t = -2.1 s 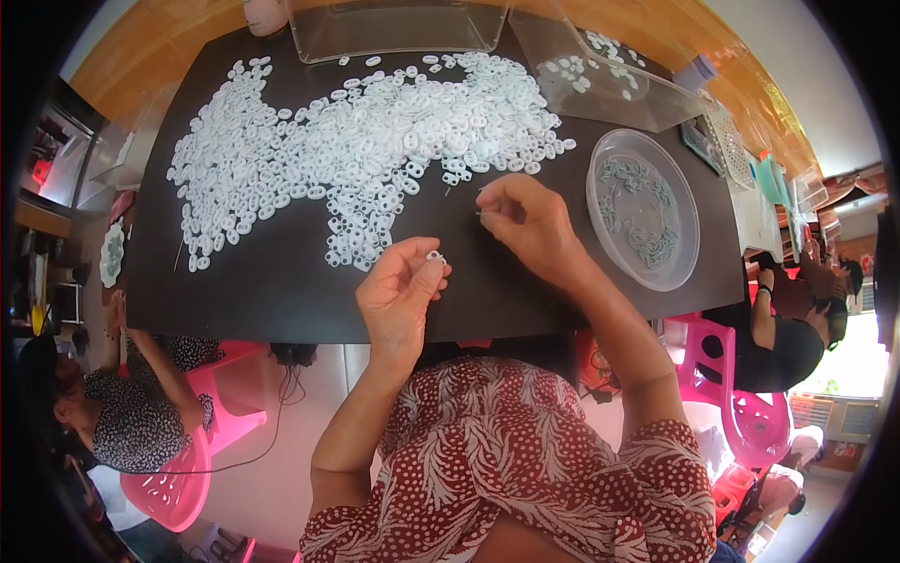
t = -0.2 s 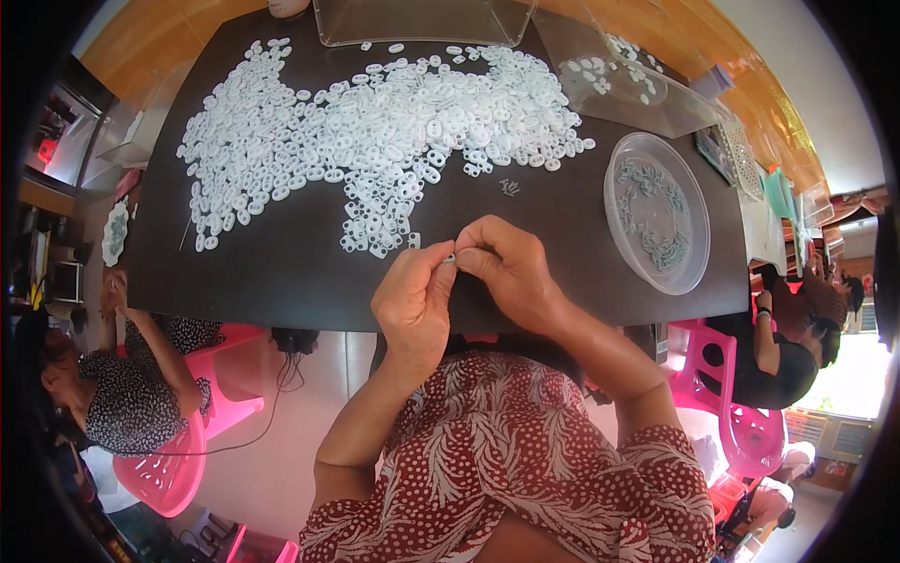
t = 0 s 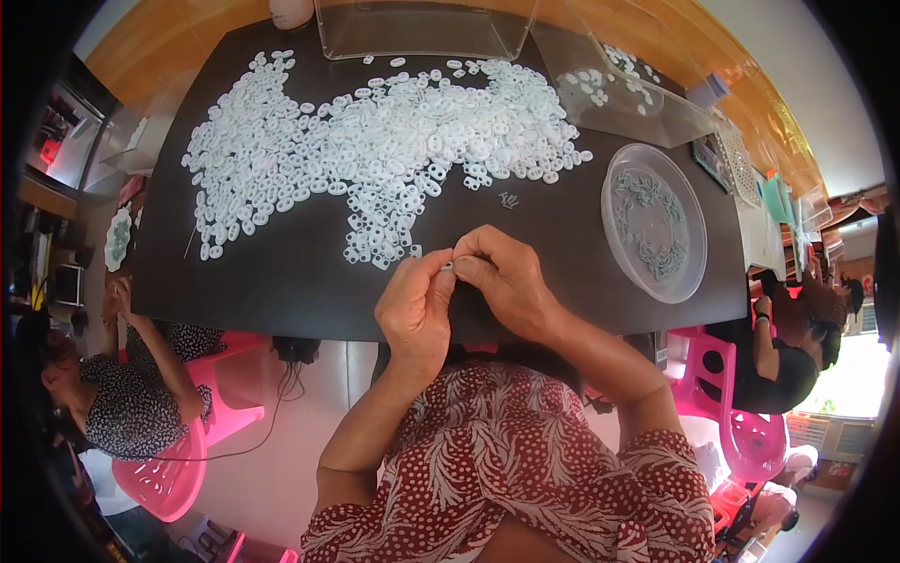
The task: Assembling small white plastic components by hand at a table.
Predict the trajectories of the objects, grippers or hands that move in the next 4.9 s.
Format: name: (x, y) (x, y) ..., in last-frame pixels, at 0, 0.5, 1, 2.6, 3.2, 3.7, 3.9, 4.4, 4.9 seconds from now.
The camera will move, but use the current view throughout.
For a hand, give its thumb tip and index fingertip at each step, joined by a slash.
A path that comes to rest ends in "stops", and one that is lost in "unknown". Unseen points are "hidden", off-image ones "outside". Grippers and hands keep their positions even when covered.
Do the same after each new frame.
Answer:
small white square plastic piece: (447, 266) (438, 261) (436, 262) (431, 262) (441, 266) (440, 269) (441, 270) (438, 278) (435, 284)
white oval two-hole plastic shell: (472, 182) (456, 198) (442, 213) (435, 254) (437, 254) (437, 259) (440, 260) (437, 267) (435, 277)
left hand: (451, 272)/(448, 255) (440, 266)/(438, 244) (438, 267)/(435, 246) (438, 266)/(430, 239) (431, 262)/(430, 236) (425, 266)/(430, 244) (426, 267)/(430, 245) (423, 275)/(425, 251) (426, 284)/(424, 254)
right hand: (461, 260)/(467, 261) (442, 192)/(446, 192) (457, 212)/(447, 202) (454, 254)/(449, 250) (447, 276)/(444, 247) (449, 277)/(444, 249) (450, 277)/(445, 249) (443, 289)/(441, 254) (442, 292)/(439, 256)

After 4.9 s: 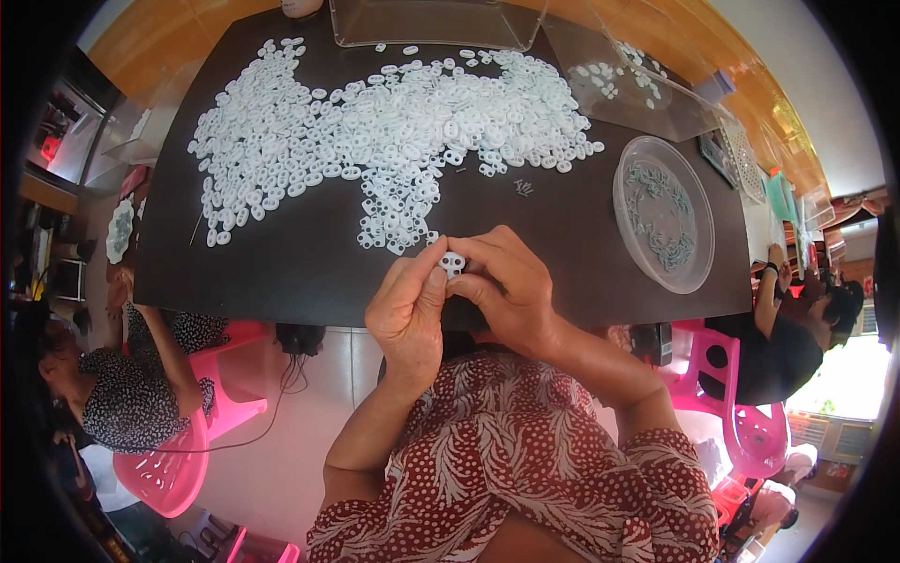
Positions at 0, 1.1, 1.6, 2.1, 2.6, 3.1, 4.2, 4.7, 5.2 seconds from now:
left hand: (442, 269)/(441, 240) (438, 264)/(437, 237) (438, 266)/(440, 244) (446, 272)/(445, 248) (447, 272)/(449, 248) (446, 268)/(445, 244) (433, 269)/(438, 249) (427, 278)/(433, 259) (425, 278)/(435, 262)
right hand: (458, 278)/(456, 241) (456, 275)/(452, 239) (457, 277)/(457, 246) (466, 261)/(462, 256) (470, 258)/(465, 257) (467, 259)/(462, 255) (452, 281)/(452, 252) (452, 285)/(455, 259) (449, 286)/(455, 261)

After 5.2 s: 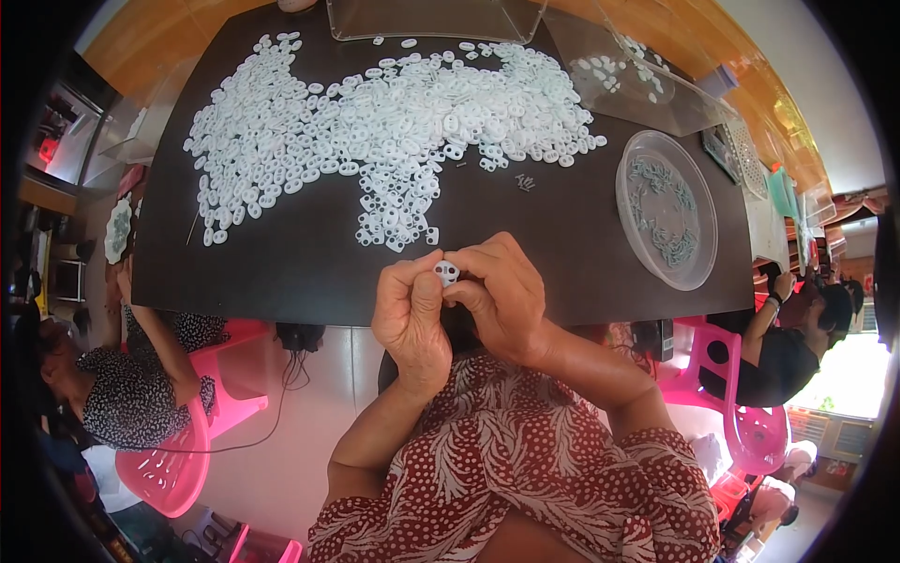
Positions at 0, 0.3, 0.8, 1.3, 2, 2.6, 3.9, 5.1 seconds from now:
small white square plastic piece: (432, 235) (432, 235) (432, 235) (432, 235) (432, 235) (432, 235) hidden (476, 243)
left hand: (425, 276)/(436, 260) (427, 279)/(438, 265) (426, 278)/(439, 267) (486, 354)/(502, 321) (584, 424)/(611, 414) (415, 264)/(416, 251) (452, 258)/(453, 248) (471, 246)/(474, 236)
right hand: (450, 284)/(456, 259) (451, 284)/(458, 259) (449, 277)/(454, 258) (581, 122)/(589, 114) (520, 147)/(511, 145) (463, 168)/(470, 168) (510, 189)/(510, 185) (485, 247)/(487, 233)

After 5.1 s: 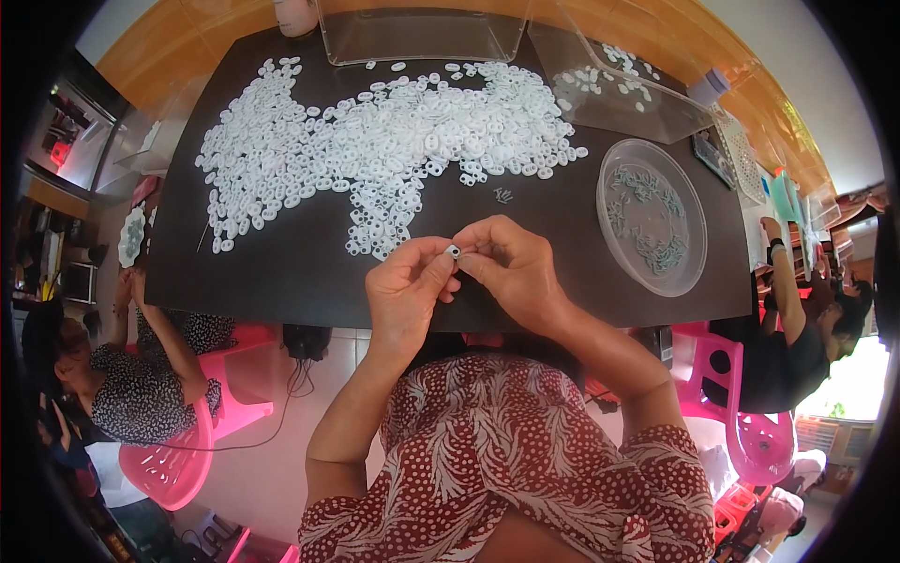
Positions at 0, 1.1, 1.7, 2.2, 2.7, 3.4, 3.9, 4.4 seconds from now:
small white square plastic piece: (453, 252) (445, 257) (437, 255) (432, 256) (405, 254) (404, 256) (413, 251) (421, 255)
white oval two-hole plastic shell: hidden hidden hidden hidden hidden (425, 204) (444, 246) (450, 238)
tiny metal spring: (457, 262) (452, 258) (446, 258) (431, 256) (416, 254) (415, 257) (424, 250) (432, 252)
left hand: (448, 254)/(452, 246) (442, 262)/(445, 257) (433, 258)/(439, 254) (429, 260)/(435, 253) (400, 257)/(405, 249) (399, 259)/(403, 247) (408, 254)/(413, 238) (417, 257)/(420, 244)
right hand: (462, 256)/(464, 242) (458, 258)/(458, 243) (456, 256)/(455, 247) (447, 256)/(451, 256) (434, 207)/(429, 199) (432, 210)/(427, 194) (447, 228)/(447, 246) (455, 235)/(445, 237)

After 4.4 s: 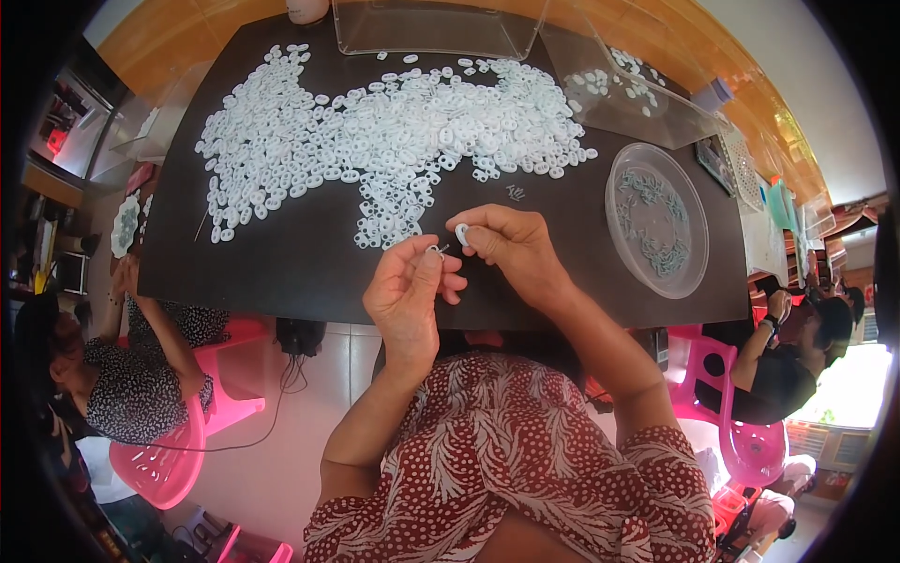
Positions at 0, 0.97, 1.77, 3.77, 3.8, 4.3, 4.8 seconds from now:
small white square plastic piece: (433, 251) (446, 253) (439, 251) (448, 273) (448, 274) (444, 275) (443, 280)
white oval two-hole plastic shell: (463, 234) (458, 239) (443, 243) (448, 264) (448, 264) (446, 267) (443, 270)
left hand: (430, 252)/(432, 240) (444, 256)/(444, 244) (434, 252)/(436, 230) (434, 276)/(433, 254) stops
right hand: (468, 231)/(457, 233) (471, 235)/(465, 230) (457, 262)/(449, 237) (454, 279)/(458, 251) (453, 279)/(458, 252) (450, 282)/(453, 252) (451, 284)/(450, 254)

